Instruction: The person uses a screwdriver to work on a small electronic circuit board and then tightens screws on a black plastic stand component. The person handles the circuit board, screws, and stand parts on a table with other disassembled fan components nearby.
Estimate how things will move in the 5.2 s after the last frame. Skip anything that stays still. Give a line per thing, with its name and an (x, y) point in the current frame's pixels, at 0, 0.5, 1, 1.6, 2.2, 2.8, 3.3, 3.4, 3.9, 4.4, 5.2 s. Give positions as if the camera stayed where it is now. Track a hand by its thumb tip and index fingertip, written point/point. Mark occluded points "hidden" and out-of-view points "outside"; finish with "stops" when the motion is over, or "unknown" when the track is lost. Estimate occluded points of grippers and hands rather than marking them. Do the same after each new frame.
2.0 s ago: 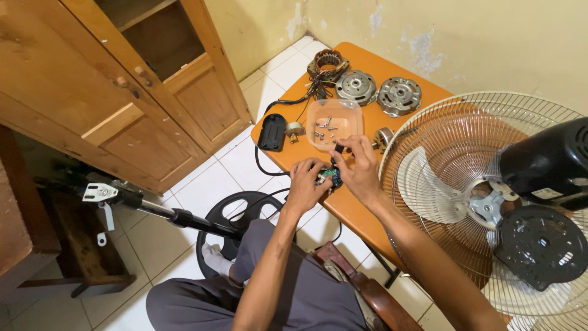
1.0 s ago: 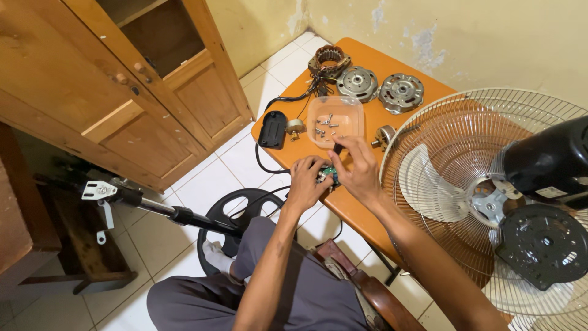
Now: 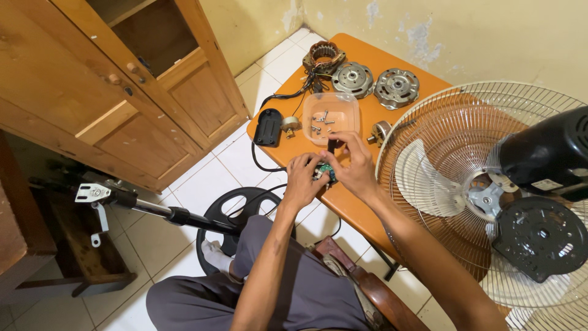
black-handled screwdriver: (331, 148) (332, 148) (337, 148) (336, 147) (339, 146) (340, 147) (341, 142) (346, 138) (334, 147) (329, 159) (329, 156)
right hand: (325, 152)/(332, 137) (327, 150)/(332, 134) (332, 147)/(339, 137) (334, 146)/(337, 134) (337, 144)/(341, 130) (335, 147)/(343, 134) (341, 141)/(346, 120) (345, 137)/(351, 115) (332, 157)/(334, 155) (331, 168)/(335, 165) (328, 165)/(333, 162)

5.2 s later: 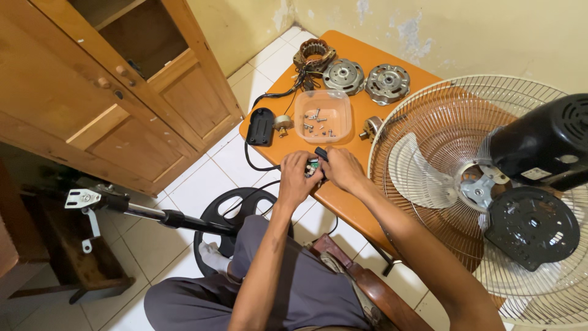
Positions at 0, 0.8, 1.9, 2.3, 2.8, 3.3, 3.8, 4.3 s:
black-handled screwdriver: (323, 154) (339, 130) (332, 131) (335, 134) (331, 141) (330, 139) (338, 136) (331, 141)
left hand: (320, 169)/(314, 157) (315, 163)/(309, 152) (315, 159)/(310, 149) (316, 164)/(313, 150) (314, 159)/(311, 151) stops
right hand: (322, 163)/(328, 160) (329, 131)/(335, 134) (323, 131)/(324, 130) (328, 131)/(330, 128) (323, 141)/(330, 131) (323, 138)/(332, 129) (330, 133)/(337, 126) (324, 140)/(331, 131)

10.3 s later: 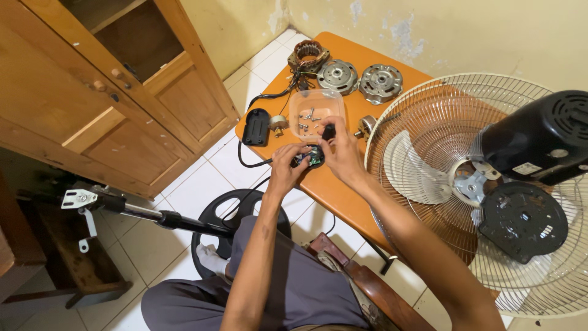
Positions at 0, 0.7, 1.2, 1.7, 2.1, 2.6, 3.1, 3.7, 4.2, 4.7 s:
black-handled screwdriver: (327, 135) (322, 141) (321, 144) (322, 144) (336, 127) (336, 115) (310, 121) (296, 126) (271, 143) (257, 141)
black switch housing with green circuit board: (309, 157) (307, 160) (305, 158) (305, 158) (306, 159) (306, 156) (299, 157) (293, 160) (285, 164) (289, 156)
left hand: (309, 159)/(308, 149) (308, 159)/(306, 150) (308, 159)/(305, 149) (307, 159)/(305, 149) (306, 160)/(304, 150) (305, 158)/(303, 148) (303, 160)/(299, 144) (295, 175)/(282, 146) (274, 157)/(273, 147) (264, 145)/(260, 134)
right hand: (317, 138)/(323, 120) (319, 156)/(314, 152) (315, 163)/(318, 157) (315, 161)/(318, 157) (316, 140)/(318, 136) (323, 127)/(324, 121) (305, 119)/(306, 98) (289, 117)/(293, 112) (262, 154)/(262, 132) (280, 163)/(288, 138)

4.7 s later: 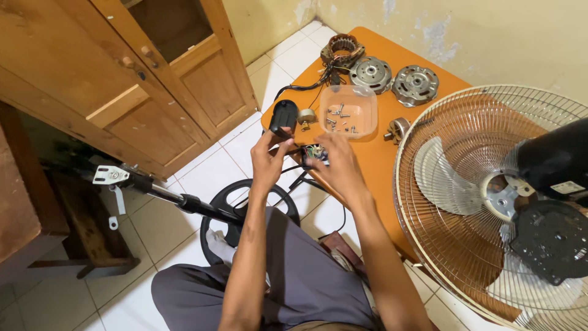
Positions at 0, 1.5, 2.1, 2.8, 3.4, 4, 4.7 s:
black-handled screwdriver: (285, 136) (301, 135) (307, 135) (309, 132) (309, 130) (314, 132) (305, 131)
left hand: (291, 141)/(288, 129) (308, 141)/(304, 128) (313, 142)/(310, 127) (314, 138)/(315, 129) (315, 139)/(310, 113) (316, 138)/(315, 128) (314, 137)/(313, 122)
right hand: (306, 161)/(316, 136) (308, 172)/(320, 155) stops

